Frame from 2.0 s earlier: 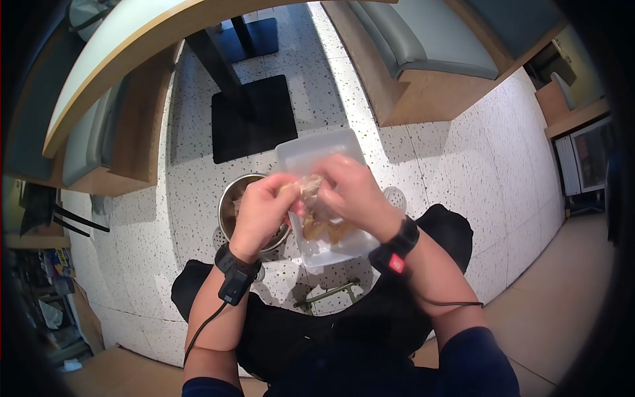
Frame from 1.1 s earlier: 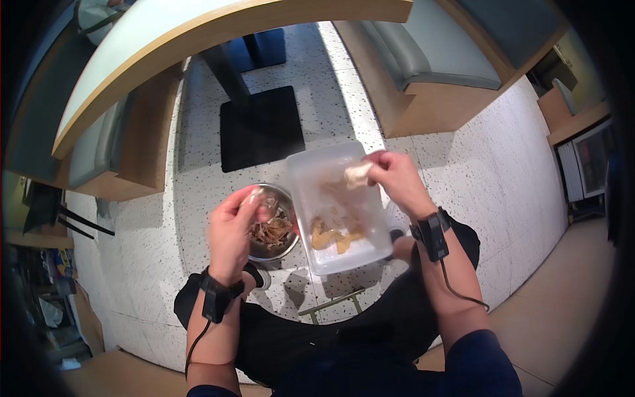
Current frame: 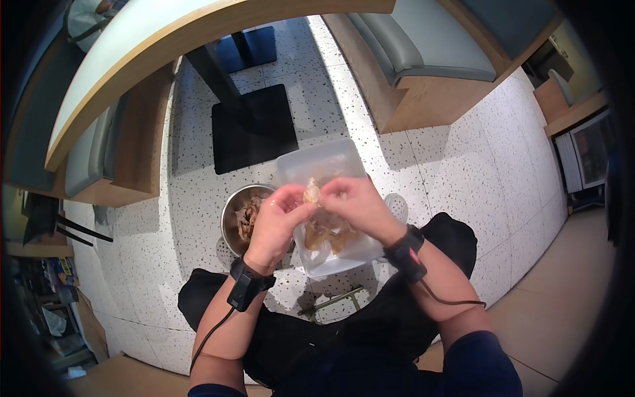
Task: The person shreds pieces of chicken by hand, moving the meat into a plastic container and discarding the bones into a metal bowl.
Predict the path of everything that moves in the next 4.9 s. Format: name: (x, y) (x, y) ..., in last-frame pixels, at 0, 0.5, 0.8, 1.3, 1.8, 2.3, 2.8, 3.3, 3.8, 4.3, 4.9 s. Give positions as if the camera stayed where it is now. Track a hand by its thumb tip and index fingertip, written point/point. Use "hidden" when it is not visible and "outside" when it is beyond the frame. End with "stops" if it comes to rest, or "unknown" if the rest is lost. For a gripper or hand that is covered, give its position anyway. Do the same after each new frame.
small chicken piece with yellow skin: (312, 193) (311, 209) (310, 200) (318, 198) (310, 199) (311, 209) (307, 212) (293, 214) (304, 208) (307, 205) (307, 202)
left hand: (311, 204)/(310, 191) (316, 220)/(313, 212) (311, 209)/(308, 201) (308, 211)/(313, 208) (308, 210)/(310, 204) (314, 216)/(318, 216) (301, 217)/(307, 217) (287, 219)/(291, 218) (315, 216)/(313, 208) (315, 211)/(317, 207) (305, 208)/(313, 197)
right hand: (323, 200)/(323, 201) (337, 188)/(341, 184) (320, 207)/(321, 202) (325, 205)/(329, 200) (320, 204)/(323, 201) (325, 208)/(331, 204) (340, 184)/(342, 183) (353, 174)/(359, 175) (321, 207)/(319, 208) (321, 212)/(318, 199) (326, 205)/(322, 195)

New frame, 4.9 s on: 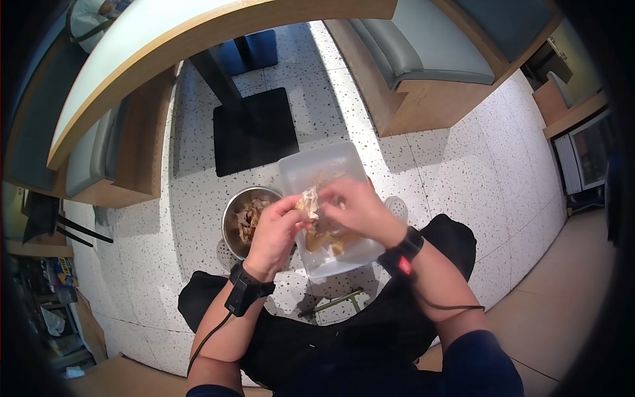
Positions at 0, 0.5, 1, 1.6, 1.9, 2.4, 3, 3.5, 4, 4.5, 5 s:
small chicken piece with yellow skin: (309, 202) (315, 202) (308, 205) (315, 205) (319, 211) (308, 205) (318, 209) (311, 199) (315, 199) (318, 208) (316, 202)
left hand: (307, 208)/(314, 198) (315, 212)/(314, 207) (306, 213)/(305, 210) (315, 213)/(314, 210) (316, 218)/(317, 216) (303, 212)/(305, 211) (313, 219)/(314, 218) (307, 205)/(307, 203) (317, 209)/(315, 207) (315, 220)/(320, 218) (310, 210)/(314, 209)
right hand: (327, 205)/(323, 195) (322, 213)/(328, 210) (333, 199)/(334, 196) (321, 213)/(328, 208) (324, 211)/(331, 203) (327, 198)/(326, 185) (329, 202)/(331, 203) (335, 191)/(336, 192) (324, 210)/(328, 205) (327, 212)/(333, 208) (337, 200)/(339, 197)

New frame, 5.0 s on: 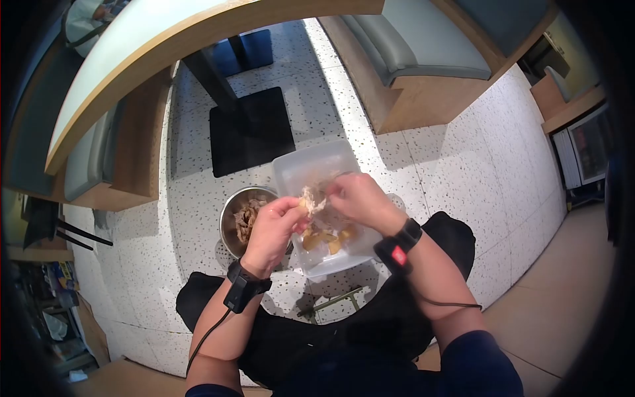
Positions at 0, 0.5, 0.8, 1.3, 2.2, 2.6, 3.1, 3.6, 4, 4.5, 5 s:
pale chunk of chicken meat: hidden hidden hidden hidden hidden hidden hidden (324, 195) (314, 185) (311, 202) (318, 197)
left hand: (304, 210)/(308, 208) (312, 209)/(308, 206) (312, 215)/(309, 212) (313, 213)/(311, 210) (314, 216)/(311, 212) (309, 214)/(308, 210) (307, 206)/(309, 196) (321, 209)/(317, 201) (307, 204)/(303, 183) (308, 211)/(307, 199) (314, 204)/(317, 196)
right hand: (331, 199)/(334, 195) (318, 212)/(322, 210) (318, 217)/(323, 216) (321, 210)/(326, 206) (320, 216)/(326, 214) (332, 199)/(337, 199) (335, 178)/(337, 195) (329, 197)/(318, 178) (319, 192)/(313, 184) (314, 211)/(308, 197) (323, 211)/(316, 193)

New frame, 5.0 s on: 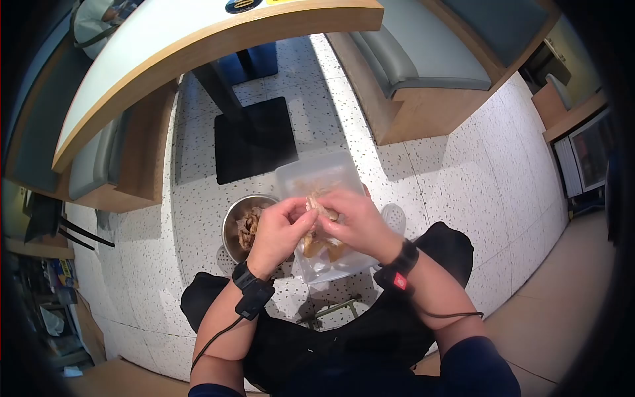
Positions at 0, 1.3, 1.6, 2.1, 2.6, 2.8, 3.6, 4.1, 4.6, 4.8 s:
pale chunk of chicken meat: (317, 205) (319, 207) (319, 207) (320, 213) (343, 208) (343, 200) (347, 192) (333, 208) stops
left hand: (314, 213)/(317, 204) (302, 207)/(313, 206) (314, 207)/(318, 202) (308, 210)/(319, 211) (296, 200)/(298, 195) (305, 207)/(307, 196) (306, 214)/(305, 209) (315, 217)/(314, 211) stops
right hand: (322, 219)/(316, 202) (330, 203)/(319, 198) (321, 211)/(318, 205) (326, 209)/(323, 209) (338, 188)/(332, 188) (324, 204)/(322, 200) (333, 194)/(338, 191) (319, 218)/(320, 209) (324, 210)/(326, 205) (321, 212)/(320, 207)

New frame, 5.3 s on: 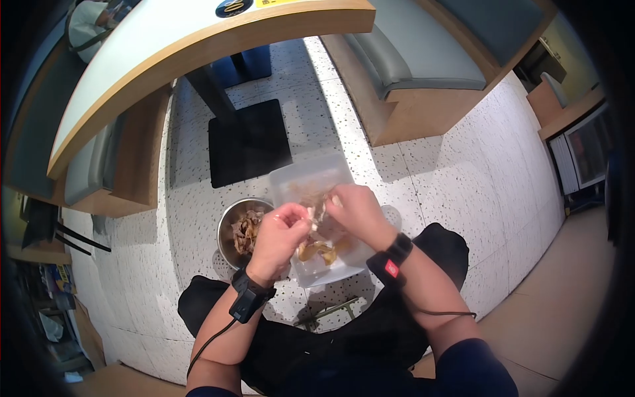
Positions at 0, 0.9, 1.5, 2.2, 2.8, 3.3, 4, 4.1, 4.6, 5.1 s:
pale chunk of chicken meat: (335, 201) (315, 209) (310, 210) (308, 207) (316, 207) (280, 197) hidden hidden hidden hidden
left hand: (311, 221)/(309, 220) (310, 213)/(310, 203) (311, 220)/(310, 214) (303, 217)/(307, 210) (308, 223)/(311, 215) (263, 204)/(267, 199) (303, 214)/(300, 212) (303, 214)/(301, 211) (312, 224)/(311, 224) (310, 218)/(310, 215)
right hand: (327, 204)/(331, 200) (320, 218)/(311, 196) (321, 216)/(318, 202) (318, 207)/(316, 196) (325, 206)/(321, 189) (345, 183)/(338, 173) (316, 210)/(314, 202) (315, 212)/(313, 210) (319, 220)/(323, 215) (317, 218)/(316, 215)

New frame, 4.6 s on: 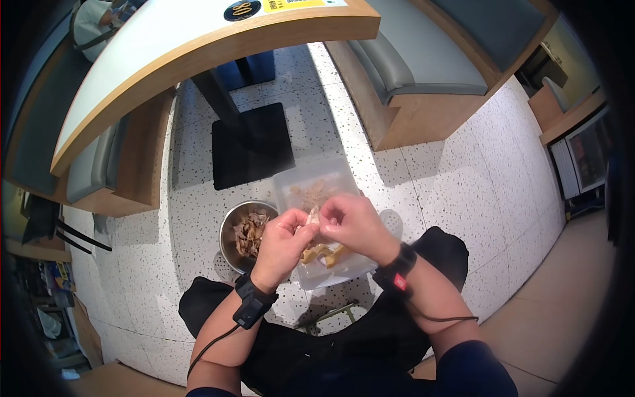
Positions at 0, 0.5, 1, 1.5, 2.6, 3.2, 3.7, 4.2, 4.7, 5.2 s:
left hand: (316, 226)/(315, 226) (314, 221)/(314, 218) (314, 223)/(311, 217) (319, 226)/(314, 222) (286, 199)/(308, 206) (304, 215)/(306, 210) (308, 226)/(314, 221) (309, 230)/(314, 227) (302, 228)/(310, 222) (298, 225)/(303, 222)
right hand: (322, 222)/(326, 217) (320, 220)/(320, 218) (321, 220)/(321, 219) (325, 212)/(328, 208) (307, 234)/(311, 225) (319, 216)/(322, 203) (318, 231)/(316, 220) (321, 228)/(322, 220) (329, 205)/(323, 208) (322, 212)/(322, 204)

